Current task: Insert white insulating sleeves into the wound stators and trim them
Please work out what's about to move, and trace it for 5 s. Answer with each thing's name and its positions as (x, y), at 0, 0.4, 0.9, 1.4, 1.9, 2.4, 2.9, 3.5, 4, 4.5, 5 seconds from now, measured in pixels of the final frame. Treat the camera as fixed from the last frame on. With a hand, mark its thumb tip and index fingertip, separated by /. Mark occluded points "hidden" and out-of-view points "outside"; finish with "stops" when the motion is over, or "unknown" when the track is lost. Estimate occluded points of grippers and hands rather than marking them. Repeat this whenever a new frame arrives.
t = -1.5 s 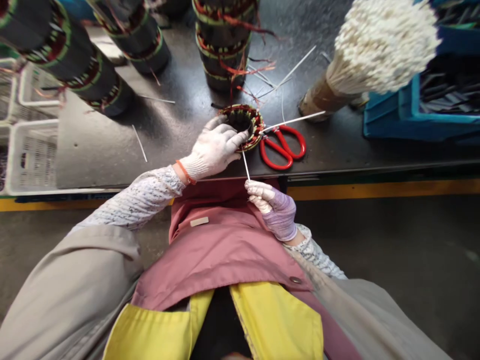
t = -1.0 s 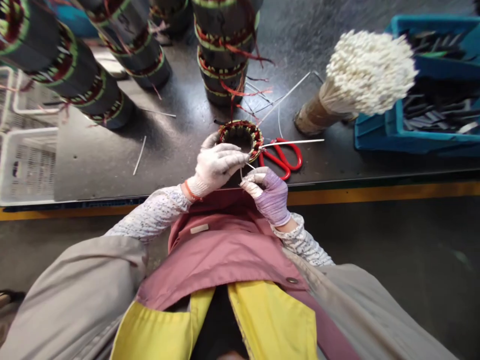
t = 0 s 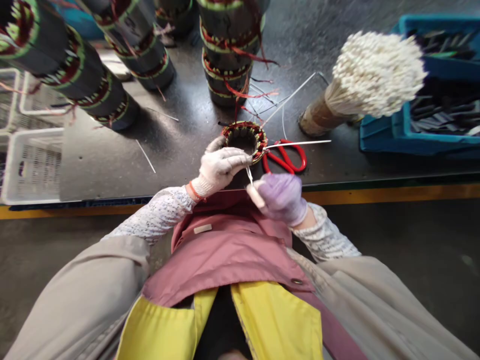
wound stator ring: (245, 143) (237, 144) (239, 151) (230, 162) (231, 158) (227, 156) (228, 156) (117, 88) outside outside outside
wound stator ring: (233, 14) (233, 14) (233, 14) (233, 14) (233, 14) (233, 14) (233, 14) (233, 14) (233, 14) outside (246, 41)
red-handled scissors: (282, 157) (282, 157) (274, 161) (273, 193) (278, 181) (280, 172) (274, 173) (290, 172) (282, 163) (280, 138) (298, 149)
thin white sleeve: (250, 176) (258, 177) (266, 178) (256, 188) (258, 171) hidden hidden hidden hidden hidden hidden
thin white sleeve: (299, 143) (303, 160) (295, 144) (285, 156) (276, 121) (276, 130) (279, 127) (245, 147) stops
thin white sleeve: (289, 98) (303, 106) (276, 104) (264, 114) hidden hidden hidden hidden hidden hidden hidden
left hand: (247, 163)/(249, 162) (243, 169)/(246, 162) (233, 176)/(241, 162) (227, 183)/(234, 173) (222, 180)/(231, 172) (244, 177)/(255, 160) (246, 173)/(252, 156) unknown
right hand: (248, 188)/(254, 193) (248, 104)/(241, 137) (283, 168)/(283, 140) (266, 196)/(264, 176) (274, 187)/(274, 168) (277, 171)/(274, 154) (267, 168)/(264, 151) (280, 170)/(281, 156) (285, 161)/(285, 146) (276, 139)/(275, 130) (284, 148)/(296, 119)

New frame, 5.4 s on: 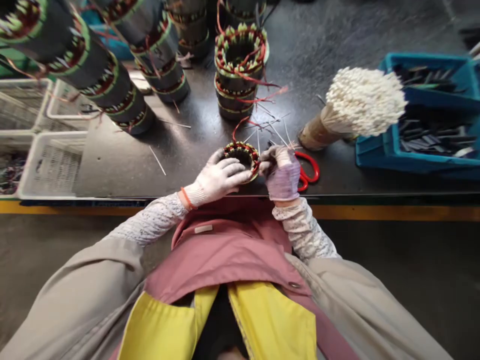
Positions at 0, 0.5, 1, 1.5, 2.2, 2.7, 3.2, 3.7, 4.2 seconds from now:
left hand: (237, 184)/(248, 175) (236, 184)/(219, 158) (191, 180)/(196, 178) (210, 187)/(209, 157) (219, 177)/(225, 156) (236, 174)/(237, 170) (229, 177)/(232, 169) (227, 178)/(233, 160) (233, 177)/(240, 157)
right hand: (279, 143)/(264, 154) (269, 144)/(263, 152) (274, 137)/(270, 148) (268, 134)/(263, 147) (272, 139)/(273, 137) (341, 111)/(346, 109) (337, 124)/(341, 116) (373, 106)/(372, 103) (283, 176)/(294, 173)

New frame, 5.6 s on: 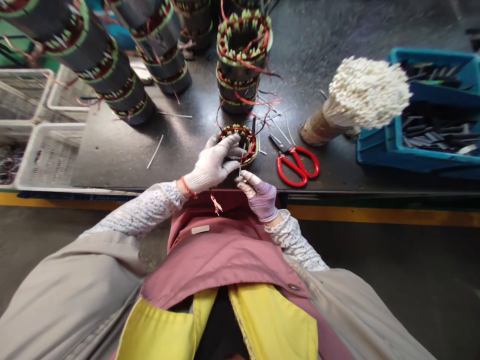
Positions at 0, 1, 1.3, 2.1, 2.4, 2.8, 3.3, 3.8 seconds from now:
thin white sleeve: (241, 168) (244, 164) (242, 165) (243, 165) (244, 168) (246, 164) (245, 163) (270, 148)
left hand: (238, 163)/(241, 137) (240, 161)/(244, 163) (241, 161)/(244, 162) (241, 161)/(244, 163) (242, 161)/(243, 163) (240, 160)/(244, 163) (242, 171)/(248, 156) (229, 175)/(224, 145)
right hand: (239, 184)/(238, 179) (234, 166)/(242, 174) (236, 166)/(244, 173) (237, 167)/(244, 174) (238, 170)/(244, 176) (235, 163)/(241, 168) (260, 172)/(264, 189) (263, 165)/(264, 146)

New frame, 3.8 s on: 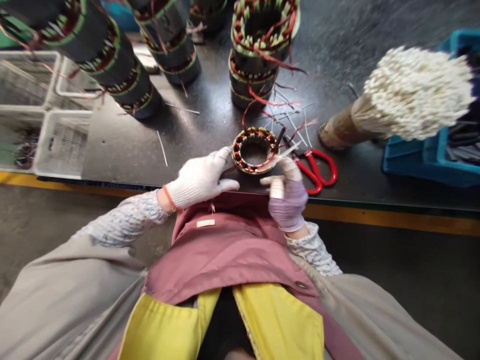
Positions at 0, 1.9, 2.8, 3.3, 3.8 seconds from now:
thin white sleeve: (283, 155) (306, 163) (319, 151) stops
thin white sleeve: hidden (285, 176) (262, 180) (263, 175) (263, 175)
left hand: (236, 179)/(233, 147) (240, 166)/(262, 166) (253, 166)/(263, 153) (254, 165)/(264, 152) (264, 166)/(264, 166)
right hand: (274, 173)/(277, 153) (315, 203)/(300, 193) (266, 217)/(261, 214) (264, 199)/(260, 198) (259, 176)/(260, 182)

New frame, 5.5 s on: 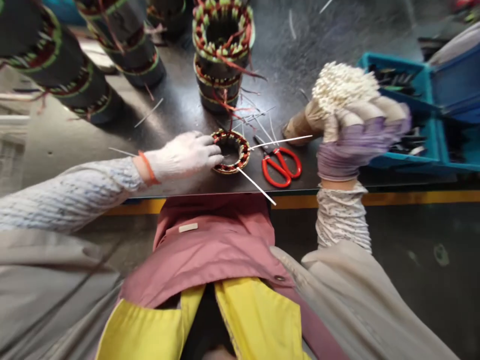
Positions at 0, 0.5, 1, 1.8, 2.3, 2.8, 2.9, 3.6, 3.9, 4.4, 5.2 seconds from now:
wound stator ring: (229, 151) (230, 156) (231, 158) (242, 153) stops
thin white sleeve: (281, 141) (283, 142) (283, 142) (281, 110) (282, 110) (282, 113) (281, 112) (286, 117) (286, 117) (286, 117) (282, 120)
thin white sleeve: (257, 186) (261, 191) (262, 191) (290, 160) (290, 160) (290, 164) (289, 164) (290, 169) (289, 169) (290, 169) (285, 171)
thin white sleeve: hidden hidden hidden (248, 192) (246, 193) (240, 179) (243, 179) (242, 180) (240, 180) (244, 175) (248, 197)
left hand: (212, 164)/(220, 164) (223, 188)/(223, 172) (213, 168)/(223, 171) (237, 173)/(241, 165) (235, 174)/(243, 165) (236, 173)/(244, 151) (237, 174)/(244, 166) (237, 172)/(244, 172) (237, 172)/(242, 172) (237, 174)/(243, 173) (230, 180)/(243, 159)
right hand: (327, 124)/(328, 115) (384, 96)/(367, 143) unknown

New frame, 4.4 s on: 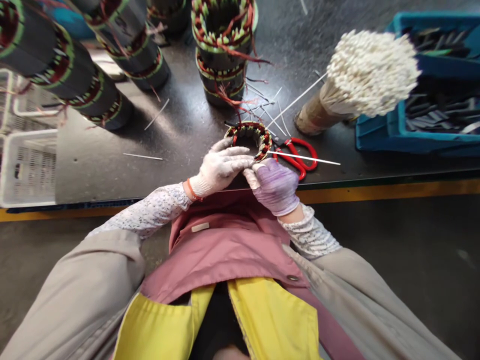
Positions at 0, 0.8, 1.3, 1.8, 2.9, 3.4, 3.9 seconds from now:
wound stator ring: (249, 143) (247, 145) (231, 159) (230, 159) (227, 161) stops
red-handled scissors: (293, 156) (293, 156) (294, 174) (269, 192) (270, 188) (270, 175) (278, 163)
thin white sleeve: (297, 100) (292, 104) (266, 114) (266, 117) (268, 119) (274, 126) hidden
thin white sleeve: (304, 158) (299, 161) (284, 165) (284, 168) (257, 148) hidden hidden
thin white sleeve: (253, 168) (258, 191) (253, 204) (247, 183) hidden hidden hidden
left hand: (245, 167)/(252, 166) (239, 174)/(251, 151) (229, 184)/(230, 169) (228, 182)/(231, 170) (226, 183)/(229, 172) (220, 183)/(226, 176) (216, 178)/(223, 176)
right hand: (243, 168)/(248, 170) (358, 135)/(322, 121) (289, 180)/(291, 159) (260, 191)/(259, 171) (267, 188)/(266, 170) (264, 171)/(262, 153) (273, 165)/(280, 144)

